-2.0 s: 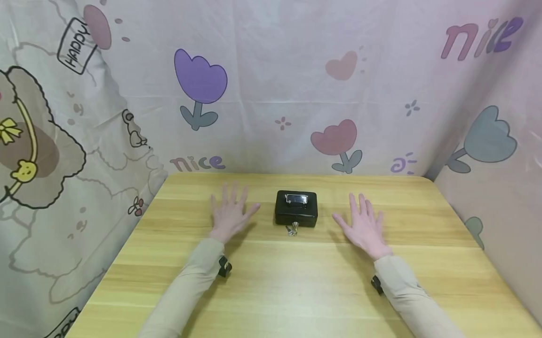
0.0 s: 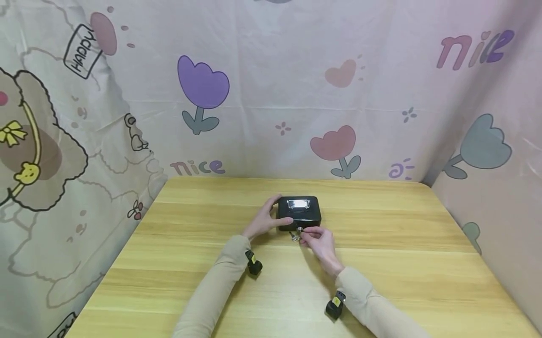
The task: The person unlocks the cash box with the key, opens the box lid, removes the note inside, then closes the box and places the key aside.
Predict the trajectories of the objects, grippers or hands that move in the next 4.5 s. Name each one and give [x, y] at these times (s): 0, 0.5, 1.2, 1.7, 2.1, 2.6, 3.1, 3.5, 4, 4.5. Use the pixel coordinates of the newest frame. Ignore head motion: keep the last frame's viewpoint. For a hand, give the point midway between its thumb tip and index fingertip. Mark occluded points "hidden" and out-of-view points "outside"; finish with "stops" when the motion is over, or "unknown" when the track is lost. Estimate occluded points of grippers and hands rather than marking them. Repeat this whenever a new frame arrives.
right hand: [297, 236] [298, 238] [311, 227] [312, 217] [312, 213] [312, 216] [312, 218] [313, 212] [315, 202] [315, 195]

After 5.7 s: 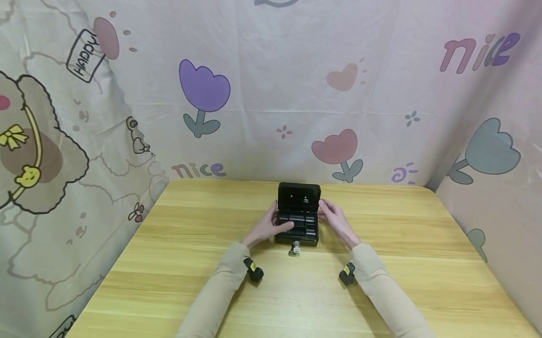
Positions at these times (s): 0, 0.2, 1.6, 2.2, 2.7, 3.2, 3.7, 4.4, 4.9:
black plastic coin tray: [298, 225] [298, 225] [295, 225] [295, 225] [296, 225] [296, 224] [298, 221] [319, 216] [334, 213]
left hand: [279, 212] [280, 222] [282, 224] [283, 225] [283, 226] [284, 226] [284, 227] [278, 225] [278, 225]
right hand: [317, 201] [317, 204] [289, 226] [289, 229] [290, 229] [290, 227] [294, 224] [315, 222] [329, 219]

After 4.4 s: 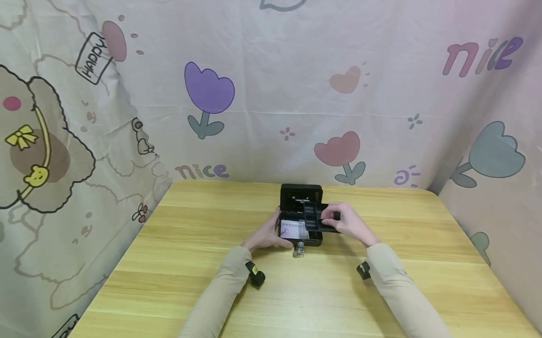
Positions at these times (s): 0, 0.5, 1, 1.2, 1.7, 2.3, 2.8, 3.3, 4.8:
black plastic coin tray: [322, 218] [337, 215] [344, 215] stops
right hand: [318, 223] [332, 221] [340, 222] [342, 221] [341, 221] [339, 221] [338, 221] [336, 217] [297, 224]

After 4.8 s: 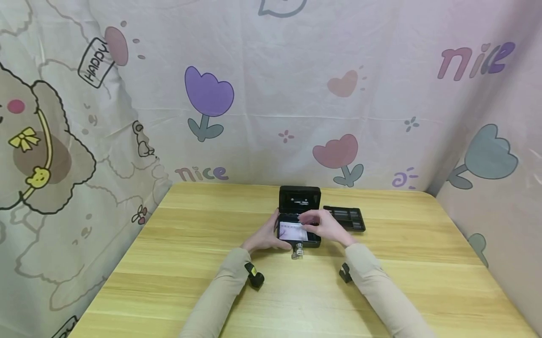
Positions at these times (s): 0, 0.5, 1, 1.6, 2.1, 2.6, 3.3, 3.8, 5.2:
folded purple banknote: [291, 231] [291, 231] [291, 232] [292, 232] [291, 231] [292, 230] [296, 224] [312, 223] [338, 245]
right hand: [295, 225] [285, 228] [285, 232] [286, 231] [287, 227] [287, 226] [290, 215] [306, 214] [333, 236]

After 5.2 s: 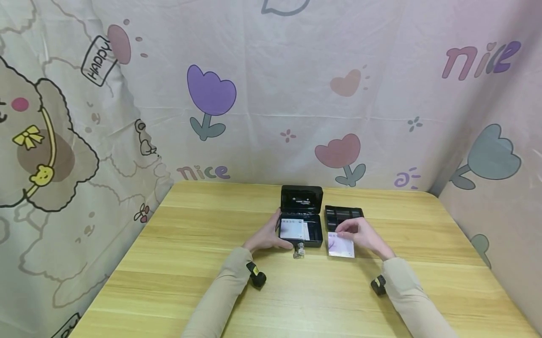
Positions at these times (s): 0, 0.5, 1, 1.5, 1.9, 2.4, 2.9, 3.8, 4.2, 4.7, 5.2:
right hand: [335, 236] [336, 241] [337, 243] [337, 242] [337, 243] [337, 242] [334, 239] [298, 227] [288, 225] [284, 225] [283, 227]

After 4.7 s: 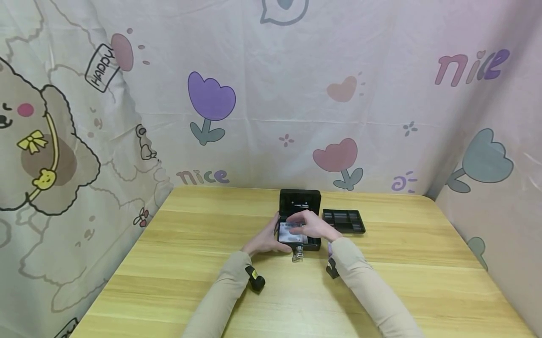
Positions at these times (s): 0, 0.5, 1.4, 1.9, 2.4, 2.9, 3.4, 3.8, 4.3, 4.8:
folded pale blue banknote: [291, 233] [291, 233] [292, 233] [291, 234] [292, 233] [294, 233] [296, 231] [300, 229] [314, 229] [333, 235]
right hand: [283, 228] [282, 230] [281, 229] [281, 230] [281, 230] [283, 226] [289, 223] [292, 219] [306, 219] [325, 225]

